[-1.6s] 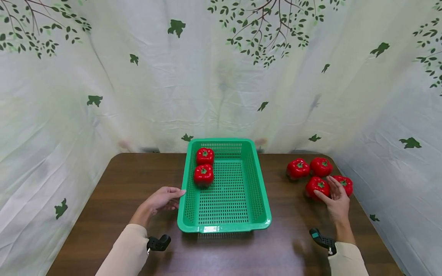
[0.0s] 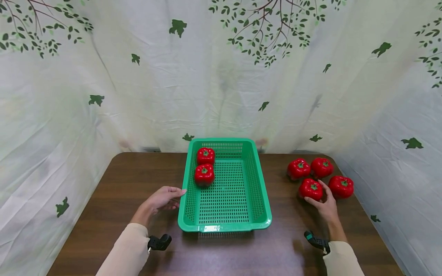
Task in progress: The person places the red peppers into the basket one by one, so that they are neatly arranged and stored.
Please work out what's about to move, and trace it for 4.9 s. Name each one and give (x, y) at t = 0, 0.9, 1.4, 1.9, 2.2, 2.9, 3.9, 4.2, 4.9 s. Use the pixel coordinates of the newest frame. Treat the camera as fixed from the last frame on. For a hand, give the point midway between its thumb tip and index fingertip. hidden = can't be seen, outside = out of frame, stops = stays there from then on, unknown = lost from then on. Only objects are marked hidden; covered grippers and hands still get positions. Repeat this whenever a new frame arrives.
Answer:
red bell pepper: (310, 190) (304, 191) (301, 186) (295, 182) (291, 177) (279, 176) (260, 178) (252, 179) (240, 181)
right hand: (307, 187) (301, 188) (299, 183) (293, 177) (288, 172) (276, 171) (256, 175) (248, 176) (236, 177)

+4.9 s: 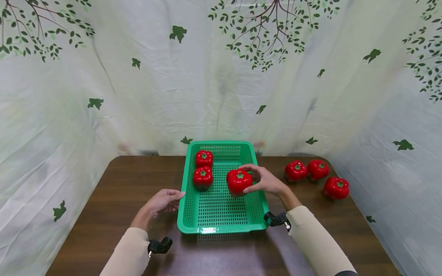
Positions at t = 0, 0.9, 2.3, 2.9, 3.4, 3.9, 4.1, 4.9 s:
red bell pepper: (239, 182) (226, 185) (210, 193) (205, 196) (203, 197) (203, 199) stops
right hand: (234, 179) (222, 182) (206, 190) (201, 193) (199, 195) (199, 197) (197, 198) (196, 200)

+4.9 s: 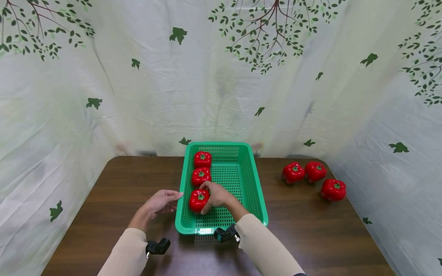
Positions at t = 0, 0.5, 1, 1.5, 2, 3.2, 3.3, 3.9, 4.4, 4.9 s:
right hand: (194, 201) (193, 201) (198, 196) (209, 192) (225, 187) (272, 175) (275, 175) (302, 176) (323, 174) (331, 178)

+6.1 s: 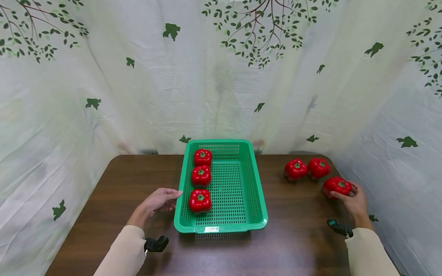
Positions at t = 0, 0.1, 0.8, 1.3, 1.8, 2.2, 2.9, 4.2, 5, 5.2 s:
red bell pepper: (336, 188) (336, 188) (333, 188) (325, 183) (316, 181) (309, 179) (298, 176) (275, 166) (255, 163) (251, 161)
right hand: (335, 185) (335, 185) (332, 184) (324, 177) (316, 175) (308, 174) (296, 172) (273, 161) (253, 157) (248, 156)

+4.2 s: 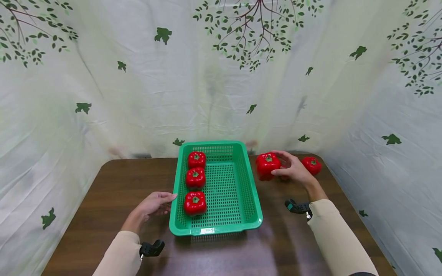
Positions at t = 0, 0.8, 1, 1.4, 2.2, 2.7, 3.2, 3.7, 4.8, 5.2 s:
red bell pepper: (268, 166) (248, 163) (244, 162) (238, 161) (226, 158) (221, 158) (218, 158) (217, 162) stops
right hand: (266, 161) (247, 158) (242, 157) (235, 156) (222, 153) (217, 153) (214, 154) (213, 159) stops

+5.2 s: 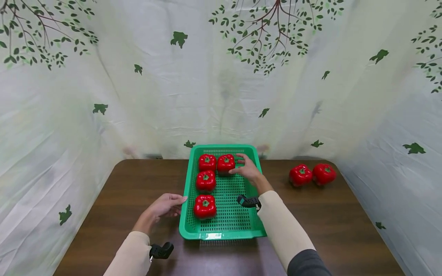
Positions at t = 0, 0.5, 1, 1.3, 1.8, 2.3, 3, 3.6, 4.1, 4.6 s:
right hand: (227, 162) (233, 168) (245, 170) (257, 170) (275, 170) (293, 169) (300, 168) (301, 168) (298, 170) (297, 172)

